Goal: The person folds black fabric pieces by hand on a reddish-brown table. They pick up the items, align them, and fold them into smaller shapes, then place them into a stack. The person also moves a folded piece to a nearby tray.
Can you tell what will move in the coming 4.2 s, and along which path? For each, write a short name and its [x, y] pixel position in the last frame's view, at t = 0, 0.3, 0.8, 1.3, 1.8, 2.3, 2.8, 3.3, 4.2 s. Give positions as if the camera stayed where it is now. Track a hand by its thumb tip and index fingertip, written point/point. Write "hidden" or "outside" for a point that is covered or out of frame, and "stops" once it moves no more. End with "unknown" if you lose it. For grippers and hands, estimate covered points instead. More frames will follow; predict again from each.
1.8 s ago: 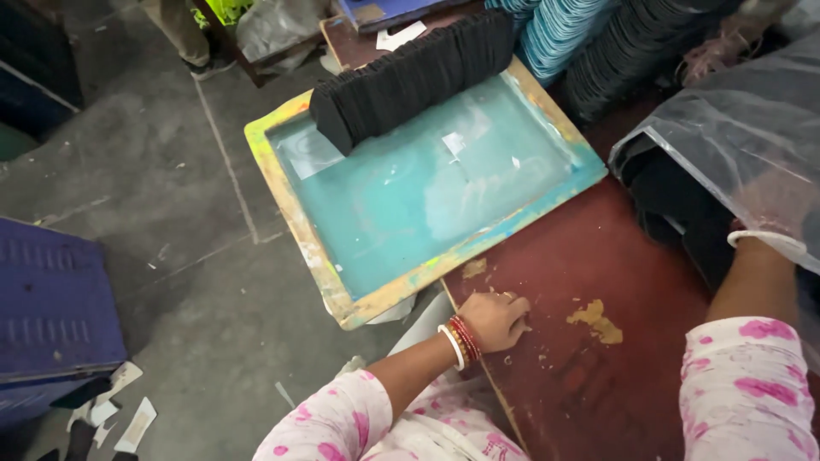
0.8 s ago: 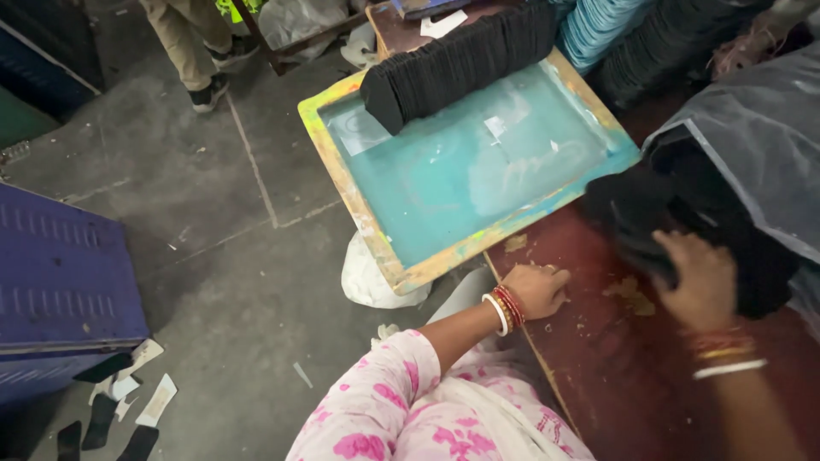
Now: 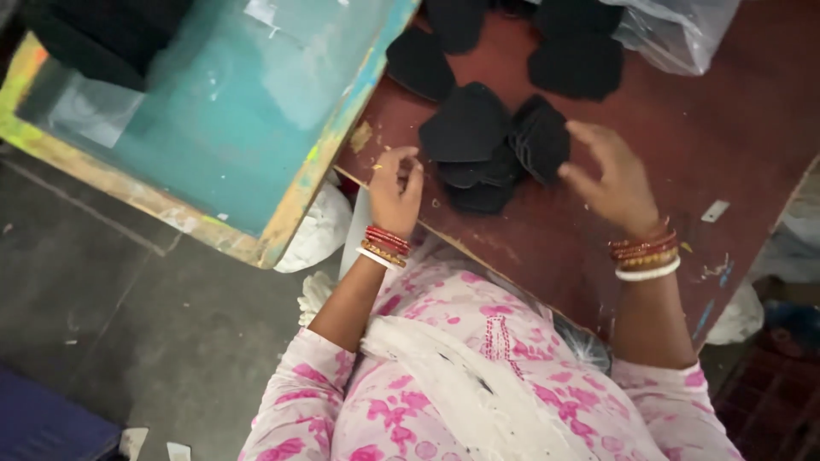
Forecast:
stack of black fabric pieces: [541, 138] [540, 136] [576, 182] [566, 191] [482, 210] [478, 205] [469, 200] [479, 209] [478, 200]
left hand: [419, 167]/[414, 153] [434, 126]/[405, 102] [411, 190]/[404, 171] [486, 205]/[491, 181] [458, 213]/[484, 199] [463, 229]/[470, 193] [453, 212]/[465, 185] [469, 224]/[477, 205] [466, 222]/[479, 195]
right hand: [560, 177]/[569, 128] [568, 140]/[534, 97] [583, 201]/[593, 170] [576, 201]/[597, 169] [502, 221]/[535, 173] [475, 251]/[488, 212] [559, 220]/[584, 183] [491, 224]/[516, 215] [469, 239]/[482, 202]

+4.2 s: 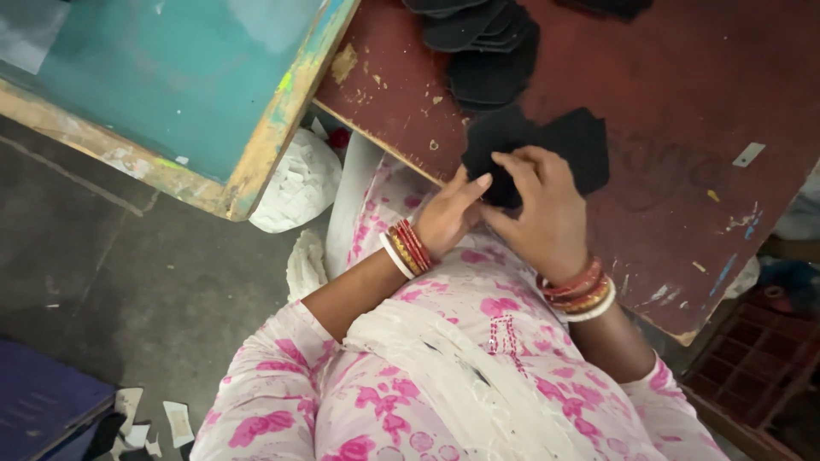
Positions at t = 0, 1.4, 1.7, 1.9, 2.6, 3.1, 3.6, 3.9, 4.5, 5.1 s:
stack of black fabric pieces: [500, 151] [575, 163] [577, 156] [579, 152] [572, 166] stops
bunch of black fabric pieces: [446, 6] [446, 6] outside outside [480, 139] [495, 127] [482, 141] [482, 141] [482, 138] [482, 133]
left hand: [482, 178]/[496, 149] [481, 86]/[475, 25] [484, 52]/outside [461, 19]/outside [470, 156]/[475, 129] [481, 205]/[475, 125] [443, 142]/[472, 131] [443, 144]/[463, 121] [450, 140]/[465, 122] [448, 146]/[450, 116]
right hand: [486, 196]/[505, 153] [593, 174]/[620, 138] [593, 168]/[619, 130] [591, 166]/[617, 132] [524, 163]/[520, 148] [466, 165]/[497, 112] [473, 200]/[484, 175] [489, 200]/[488, 172] [584, 170]/[615, 145] [625, 157]/[646, 133]

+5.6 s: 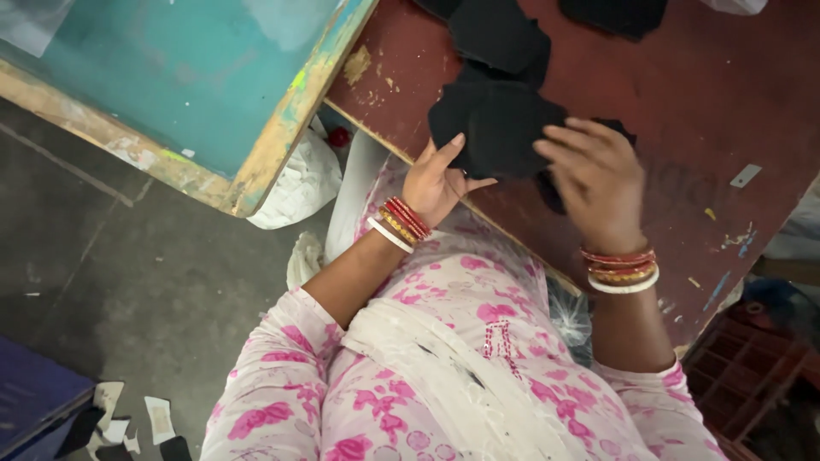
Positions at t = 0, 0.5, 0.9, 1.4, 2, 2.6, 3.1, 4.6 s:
bunch of black fabric pieces: [493, 128] [493, 128] [509, 154] [511, 153] [513, 159] [512, 150] [514, 149] [491, 157]
left hand: [458, 138]/[468, 114] [462, 144]/[474, 111] [495, 183]/[492, 147] [490, 169]/[493, 132] [494, 175]/[500, 133] [501, 191]/[510, 168] [486, 170]/[500, 169] [470, 151]/[484, 145]
right hand: [556, 168]/[546, 149] [611, 197]/[611, 198] [546, 215]/[539, 223] [624, 199]/[622, 185] [536, 196]/[540, 167] [520, 197]/[538, 165] [679, 149]/[683, 178] [660, 166]/[684, 172]

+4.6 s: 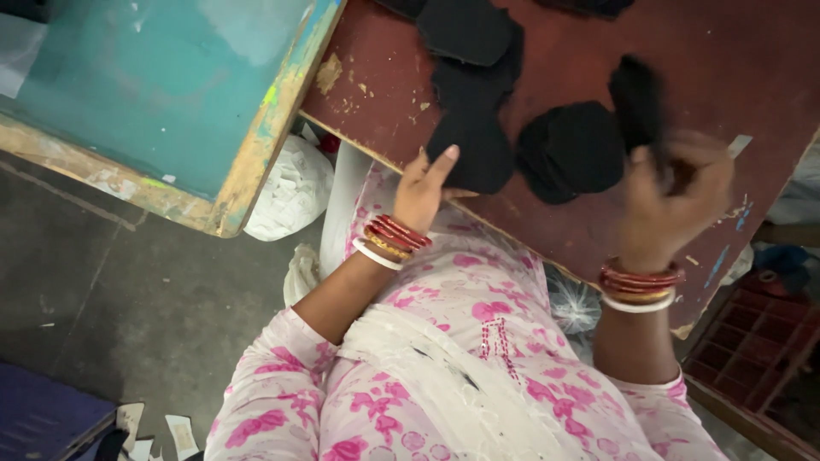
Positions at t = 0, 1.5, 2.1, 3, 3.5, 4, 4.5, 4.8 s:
bunch of black fabric pieces: [471, 151] [492, 149] [495, 153] hidden hidden hidden hidden hidden
bunch of black fabric pieces: [464, 28] [464, 28] [464, 28] [464, 28] [461, 59] [482, 115] [475, 127] [484, 116]
left hand: [449, 148]/[464, 140] [458, 158]/[475, 140] [448, 165]/[476, 134] [477, 171]/[487, 146] [466, 164]/[449, 110] [449, 168]/[471, 142] [455, 164]/[470, 146] [450, 157]/[465, 145]
right hand: [640, 148]/[664, 152] [649, 137]/[652, 137] [539, 186]/[564, 152] [526, 85]/[540, 52] [483, 86]/[472, 40] [480, 187]/[482, 155] [542, 167]/[552, 153] [677, 127]/[700, 114]

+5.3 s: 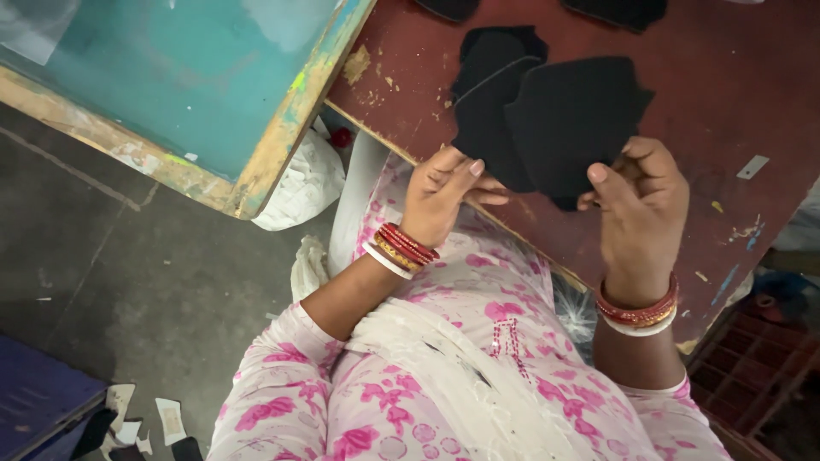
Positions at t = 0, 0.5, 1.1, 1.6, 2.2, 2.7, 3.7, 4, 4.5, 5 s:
bunch of black fabric pieces: [512, 125] [615, 143] hidden hidden hidden hidden hidden hidden hidden hidden
bunch of black fabric pieces: [497, 51] [497, 51] [535, 71] [543, 110] [524, 114] [516, 122] [499, 127] [507, 134] [519, 128] [536, 134]
left hand: [474, 165]/[483, 171] [479, 140]/[480, 102] [510, 88]/[490, 26] [500, 140]/[497, 112] [476, 145]/[474, 126] [482, 176]/[494, 130] [487, 172]/[494, 139] [496, 177]/[500, 137] [490, 163]/[489, 135] [496, 178]/[505, 150]
right hand: [600, 166]/[616, 148] [636, 163]/[638, 155] [615, 174]/[651, 140] [534, 159]/[567, 111] [622, 145]/[625, 144] [582, 171]/[550, 149] [607, 162]/[615, 150] [586, 169]/[596, 152] [590, 163]/[607, 142] [527, 179]/[541, 152]

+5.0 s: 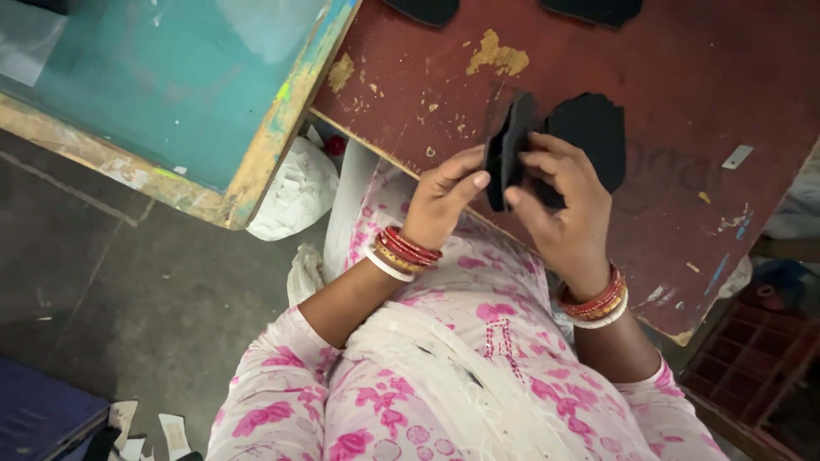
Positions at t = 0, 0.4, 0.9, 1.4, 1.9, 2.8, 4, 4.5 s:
bunch of black fabric pieces: [509, 145] [505, 141] [491, 120] [539, 140] hidden hidden hidden hidden
bunch of black fabric pieces: [591, 12] [591, 12] [591, 12] [591, 12] [591, 12] [517, 136] [475, 151] [454, 112]
left hand: [485, 180]/[493, 152] [462, 158]/[472, 148] [458, 151]/[467, 140] [490, 165]/[501, 152] [469, 133]/[462, 136] [483, 143]/[488, 114] [431, 140]/[433, 137] [422, 146]/[421, 146]
right hand: [514, 182]/[527, 154] [666, 137]/[677, 142] [616, 160]/[618, 140] [559, 164]/[570, 133] [649, 81]/[675, 50] [545, 100]/[549, 41] [495, 193]/[523, 179] [653, 121]/[679, 123]

